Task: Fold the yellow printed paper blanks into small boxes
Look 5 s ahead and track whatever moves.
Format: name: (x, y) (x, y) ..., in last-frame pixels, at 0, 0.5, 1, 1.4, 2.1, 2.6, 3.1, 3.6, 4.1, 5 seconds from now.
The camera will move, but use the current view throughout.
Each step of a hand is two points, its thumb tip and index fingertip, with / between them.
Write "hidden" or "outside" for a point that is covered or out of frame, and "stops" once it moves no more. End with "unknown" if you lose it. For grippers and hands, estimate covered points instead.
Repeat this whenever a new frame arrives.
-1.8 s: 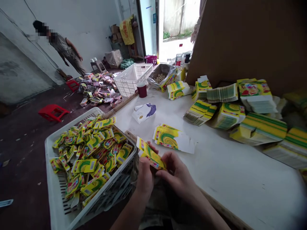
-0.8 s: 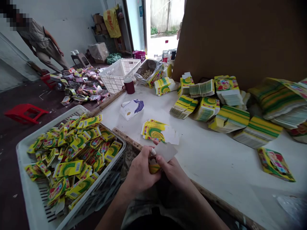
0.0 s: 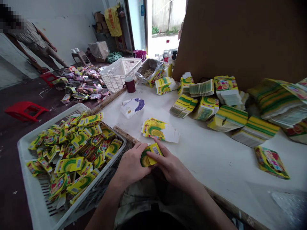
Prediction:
yellow printed paper box: (152, 155) (111, 135) (56, 155) stops
yellow printed paper box: hidden (156, 130) (154, 130) (149, 134) (152, 142) (160, 157) (151, 153) (154, 156) (90, 148) (90, 148)
yellow printed paper box: hidden hidden hidden hidden hidden hidden hidden (156, 130) (156, 129) (141, 148)
left hand: (153, 165)/(150, 147) (110, 141)/(112, 136) (124, 140)/(128, 138) (137, 149)/(139, 139) (130, 142)/(134, 130) (162, 170)/(153, 144) (152, 160)/(148, 145) (154, 167)/(149, 144) (117, 140)/(106, 140) (138, 151)/(140, 141)
right hand: (160, 161)/(148, 151) (161, 142)/(163, 135) (160, 139)/(162, 134) (155, 145)/(162, 144) (166, 146)/(166, 145) (159, 147)/(157, 138) (156, 155)/(153, 137) (155, 165)/(150, 160) (160, 137)/(163, 134) (147, 158)/(150, 152)

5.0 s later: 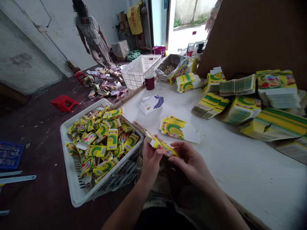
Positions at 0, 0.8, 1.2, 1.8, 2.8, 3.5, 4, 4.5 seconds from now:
yellow printed paper box: (161, 145) (179, 158) (174, 155) (168, 151) (103, 128) hidden hidden hidden
yellow printed paper box: (177, 128) (177, 128) (177, 128) (177, 128) (175, 128) (159, 143) (159, 145) (162, 147)
left hand: (160, 147)/(160, 138) (179, 169)/(174, 145) (172, 162)/(167, 142) (167, 160)/(165, 145) (111, 134)/(122, 130) (159, 147)/(159, 138) unknown
right hand: (168, 156)/(170, 150) (176, 148)/(170, 138) (181, 156)/(172, 139) (178, 157)/(170, 147) (181, 137)/(185, 134) (171, 154)/(176, 153) (166, 158)/(171, 152) (173, 151)/(171, 155)

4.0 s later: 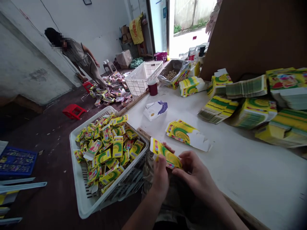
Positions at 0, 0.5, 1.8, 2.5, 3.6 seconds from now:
yellow printed paper box: (165, 154) (168, 158) (189, 170) (177, 164) (122, 144)
right hand: (173, 169)/(177, 161) (179, 161)/(178, 165) (191, 163)/(182, 144) (185, 170)/(174, 156) (187, 142)/(188, 140)

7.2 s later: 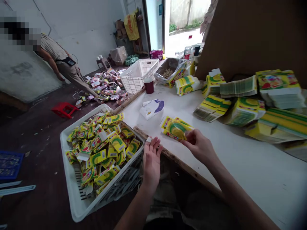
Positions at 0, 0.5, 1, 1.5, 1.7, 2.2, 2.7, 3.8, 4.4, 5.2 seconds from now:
yellow printed paper box: (176, 129) (151, 155) (179, 149) (182, 157) (185, 163) (173, 160) (140, 150) (120, 142) stops
yellow printed paper box: hidden (182, 131) (182, 131) (182, 131) (182, 131) (182, 131) (182, 131) (163, 154) (174, 155) (184, 164)
left hand: (146, 150)/(152, 138) (139, 150)/(152, 145) (165, 157)/(152, 132) (185, 170)/(173, 146) (181, 174)/(178, 152) (178, 169)/(165, 148) (138, 151)/(138, 140) (164, 157)/(160, 146) (184, 172)/(172, 147) (187, 179)/(176, 152)
right hand: (181, 143)/(186, 141) (162, 174)/(167, 169) (190, 153)/(184, 153) (183, 150)/(171, 147) (182, 156)/(172, 143) (177, 167)/(169, 149) (178, 144)/(179, 134) (167, 168)/(173, 160) (182, 159)/(180, 144) (184, 157)/(172, 146)

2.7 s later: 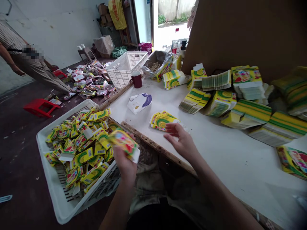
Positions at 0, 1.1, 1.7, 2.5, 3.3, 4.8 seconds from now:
yellow printed paper box: (124, 144) (104, 138) stops
yellow printed paper box: (164, 121) (147, 146) (158, 146) (167, 154) (161, 153) (107, 139)
left hand: (123, 146)/(124, 135) (149, 148)/(147, 139) (168, 161)/(158, 140) (172, 167)/(161, 143) (167, 161)/(158, 142) (125, 139)/(106, 131)
right hand: (163, 136)/(165, 127) (153, 159)/(159, 151) (166, 149)/(164, 135) (167, 147)/(158, 138) (163, 155)/(153, 140) (168, 132)/(171, 129)

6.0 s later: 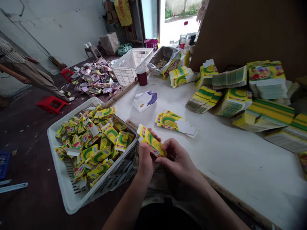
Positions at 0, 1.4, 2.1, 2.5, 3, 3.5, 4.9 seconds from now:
yellow printed paper box: (152, 142) (172, 151) (166, 153) (168, 152) (165, 153) (136, 138) hidden
yellow printed paper box: (174, 123) (174, 123) (174, 123) (174, 123) (174, 123) (174, 123) (152, 143)
left hand: (143, 139)/(153, 135) (175, 162)/(169, 144) (173, 162)/(166, 141) (172, 162)/(165, 138) (171, 165)/(163, 144) (146, 140)/(138, 131) unknown
right hand: (158, 158)/(165, 152) (171, 147)/(164, 134) (169, 160)/(161, 154) (169, 158)/(162, 152) (171, 158)/(166, 156) (173, 135)/(173, 124) (160, 159)/(163, 150)

